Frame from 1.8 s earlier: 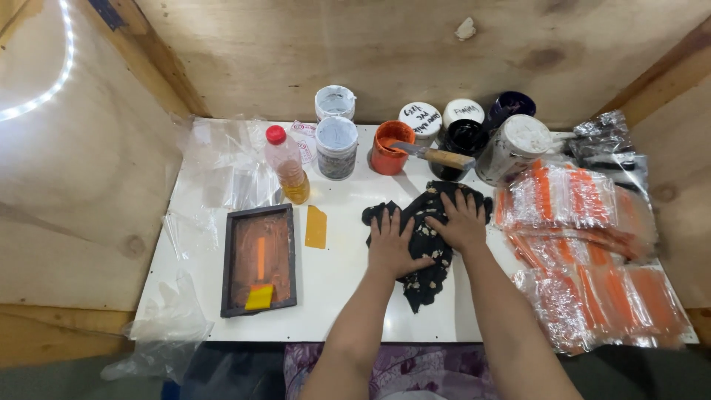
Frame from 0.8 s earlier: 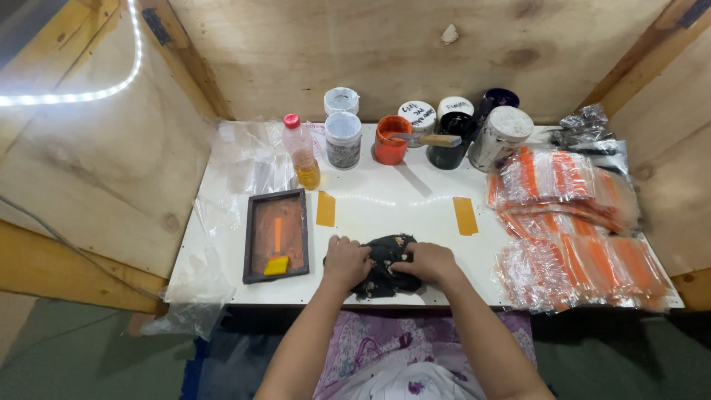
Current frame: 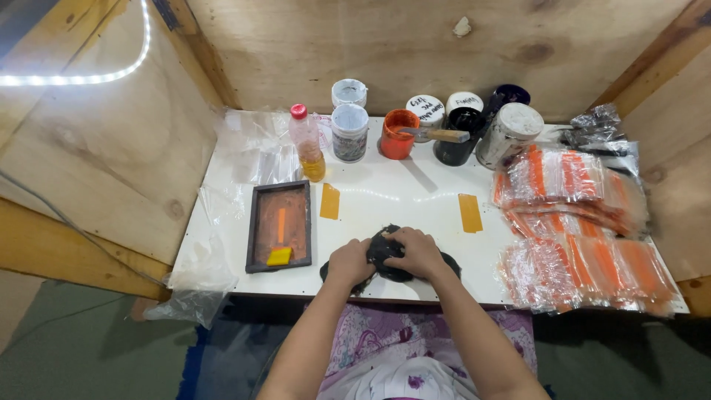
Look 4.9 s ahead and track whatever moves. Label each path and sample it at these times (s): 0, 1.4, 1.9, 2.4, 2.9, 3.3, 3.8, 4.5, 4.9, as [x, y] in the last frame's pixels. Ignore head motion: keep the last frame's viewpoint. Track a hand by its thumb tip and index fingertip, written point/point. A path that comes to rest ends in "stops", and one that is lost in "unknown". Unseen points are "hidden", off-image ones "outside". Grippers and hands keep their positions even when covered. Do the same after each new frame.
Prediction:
black floral cloth: [387, 259] [395, 277] stops
long clear plastic strip: hidden [285, 164] [293, 163] [389, 186] [401, 190] [406, 191] [404, 198] [404, 190] [404, 190]
clear plastic sheet: hidden hidden hidden hidden hidden hidden [398, 213] [407, 217] [294, 190]
clear plastic sheet: hidden [265, 155] [252, 161] [283, 193] stops
left hand: [372, 266]/[371, 243] [288, 166]/[289, 169] [248, 164]/[256, 168] [237, 160]/[214, 181] [404, 231]/[386, 209] [416, 225]/[394, 202] [389, 235]/[369, 220] [398, 244]/[391, 217] [301, 199]/[303, 196]
right hand: [384, 262]/[385, 241] [287, 179]/[286, 163] [320, 181]/[320, 180] [433, 194]/[433, 195] [424, 226]/[432, 211] [431, 221]/[439, 210] [429, 231]/[437, 222] [421, 231]/[416, 228] [426, 222]/[430, 216]

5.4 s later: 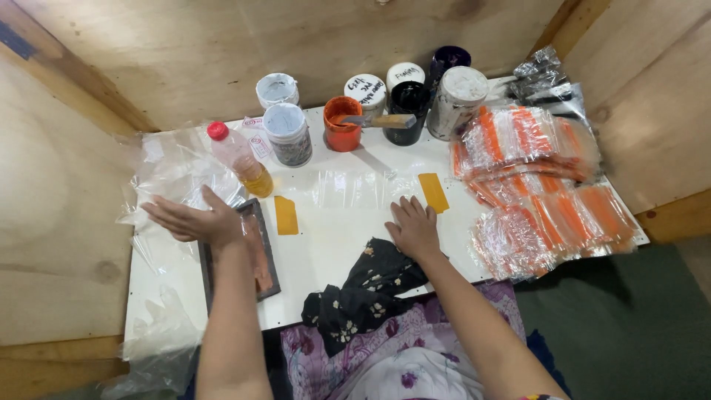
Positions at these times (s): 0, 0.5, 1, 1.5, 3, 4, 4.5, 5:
long clear plastic strip: [358, 190] [362, 204] [360, 204] [352, 210] stops
clear plastic sheet: [226, 224] [226, 224] [226, 224] [226, 224] [226, 224] [226, 224] [223, 225] [202, 200]
left hand: [199, 188]/[155, 197] [357, 238]/[344, 222] [351, 242]/[334, 233] [342, 238]/[323, 231] [338, 239]/[319, 232] [227, 273]/[207, 273] [216, 234]/[207, 226] [222, 211]/[212, 205]
right hand: [386, 221]/[392, 206] [400, 228]/[403, 215] [400, 224]/[409, 211] [398, 223]/[406, 212] [401, 221]/[414, 210] [318, 261]/[321, 241] [289, 269]/[288, 251] [289, 276]/[287, 262]

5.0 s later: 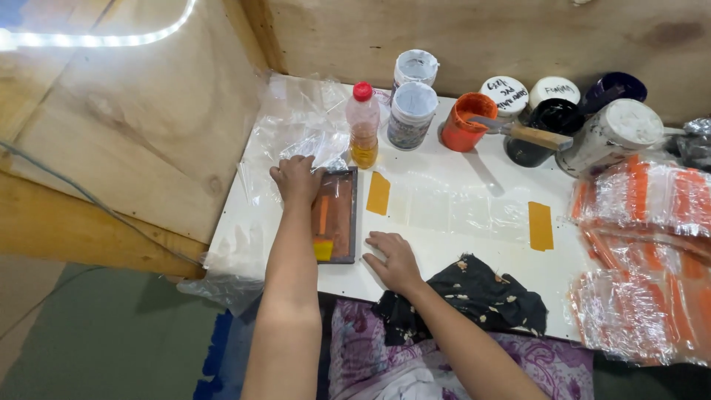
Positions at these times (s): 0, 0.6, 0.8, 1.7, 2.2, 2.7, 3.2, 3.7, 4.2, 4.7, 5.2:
black floral cloth: [467, 298] [467, 298] [467, 298] [467, 298] [467, 298] [397, 283] [330, 245] stops
dark screen printing frame: [327, 214] [327, 214] [327, 214] [368, 234] [501, 220] [518, 221] [514, 221] [523, 226] stops
left hand: [321, 170]/[314, 161] [298, 145]/[298, 145] [285, 129]/[268, 141] [346, 231]/[331, 231] [476, 274]/[441, 242] [375, 245]/[375, 237] [401, 227]/[387, 208] [513, 284]/[489, 246] [498, 273]/[490, 249] [503, 275]/[491, 251] [501, 272]/[489, 245]
right hand: [365, 255]/[366, 241] [364, 255]/[366, 244] [365, 255]/[367, 245] [402, 261]/[399, 244] [534, 255]/[538, 242] [560, 257]/[563, 244] [560, 254]/[560, 244] [559, 264]/[572, 254] [555, 270]/[561, 257] stops

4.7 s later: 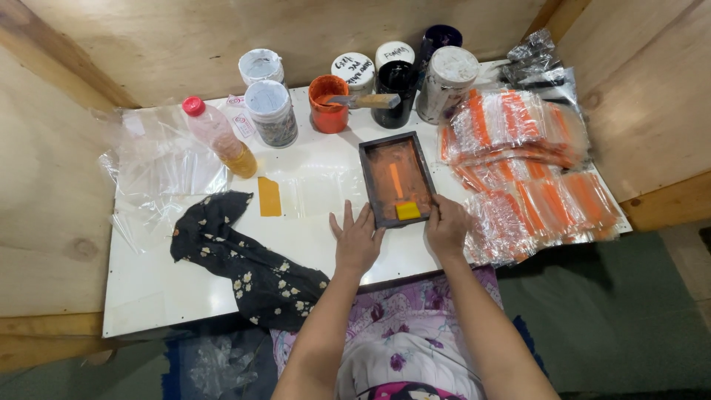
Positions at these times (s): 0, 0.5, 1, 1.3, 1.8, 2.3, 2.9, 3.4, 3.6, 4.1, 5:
yellow squeegee: [408, 210] [408, 210] [396, 208] [395, 208] [391, 204] [395, 185] [389, 194] [383, 184] [384, 162] [373, 154] [381, 155]
right hand: [433, 206]/[432, 197] [431, 204]/[433, 198] [394, 213]/[402, 199] [404, 215]/[403, 204] [401, 219]/[397, 206] [408, 186]/[408, 184] [407, 194]/[408, 201] [399, 184]/[403, 180] [398, 168]/[401, 160] [388, 156]/[386, 154] [400, 158]/[401, 160]

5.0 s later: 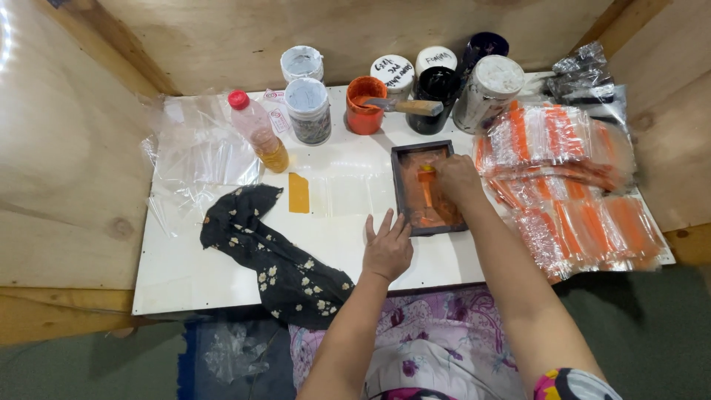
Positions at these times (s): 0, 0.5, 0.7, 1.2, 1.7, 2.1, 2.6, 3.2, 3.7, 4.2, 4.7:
yellow squeegee: [427, 170] [422, 176] [421, 179] [427, 204] [433, 203] [427, 165] [418, 172] [420, 182] [426, 206] [427, 168] [419, 167]
right hand: [439, 171]/[439, 172] [431, 179]/[430, 182] [433, 188]/[431, 187] [440, 209]/[437, 213] [443, 204]/[444, 203] [435, 176]/[424, 164] [430, 169]/[426, 177] [433, 201]/[428, 193] [438, 214]/[432, 213] [435, 189]/[430, 173] [431, 171]/[421, 172]

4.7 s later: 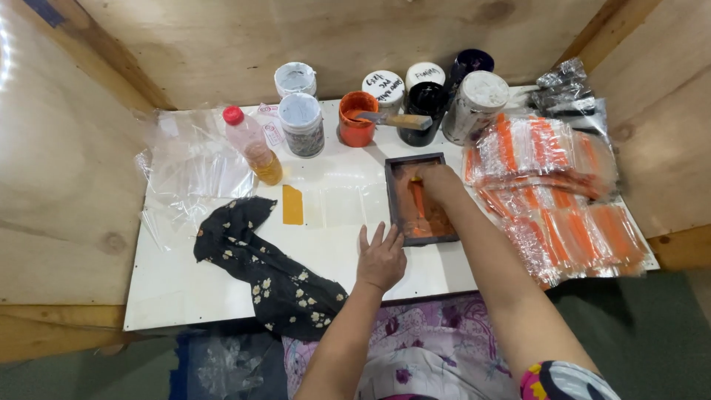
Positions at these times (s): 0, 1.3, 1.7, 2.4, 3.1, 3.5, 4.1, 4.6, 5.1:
yellow squeegee: [414, 178] [424, 221] [429, 224] [429, 226] [435, 183] [422, 189] [427, 222] [432, 216] [424, 179]
left hand: [399, 251]/[402, 237] [401, 227]/[401, 194] [402, 239]/[404, 189] [403, 235]/[408, 190] [400, 231]/[408, 190] [399, 235]/[405, 189] [399, 240]/[406, 190] [403, 244]/[404, 191] [406, 245]/[405, 190]
right hand: [426, 182]/[417, 182] [439, 222]/[430, 219] [444, 226]/[436, 227] [443, 230]/[436, 231] [440, 186]/[430, 181] [433, 192]/[431, 196] [442, 226]/[435, 228] [441, 219]/[437, 216] [430, 177]/[425, 182]

